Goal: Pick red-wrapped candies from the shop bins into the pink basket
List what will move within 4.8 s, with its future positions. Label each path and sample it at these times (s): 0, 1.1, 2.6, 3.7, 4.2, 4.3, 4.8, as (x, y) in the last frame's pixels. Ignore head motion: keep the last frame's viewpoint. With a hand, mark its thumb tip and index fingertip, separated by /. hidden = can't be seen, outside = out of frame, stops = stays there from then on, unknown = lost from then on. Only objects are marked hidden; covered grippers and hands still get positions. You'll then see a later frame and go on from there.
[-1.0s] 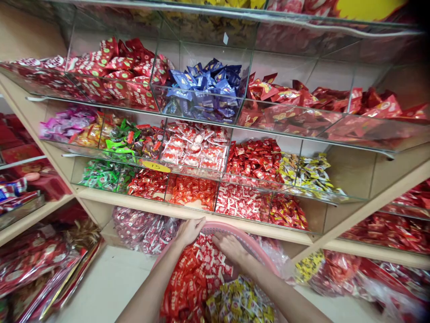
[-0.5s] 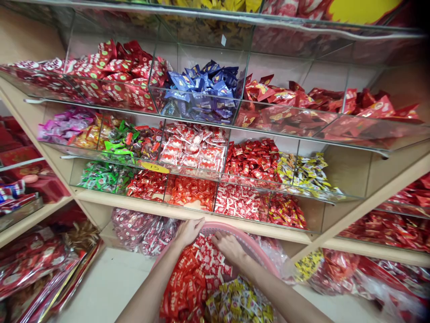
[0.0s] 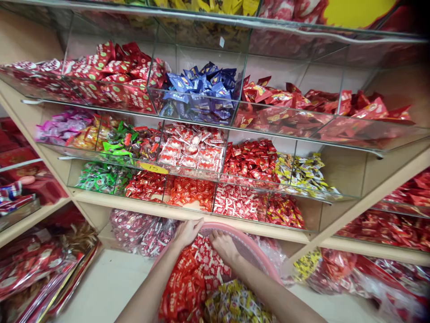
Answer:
handful of red-and-white wrapped candies: hidden hidden hidden (236, 205) (237, 207) (240, 207) (220, 236)
right hand: (217, 242)/(213, 240) (241, 210)/(242, 206) unknown

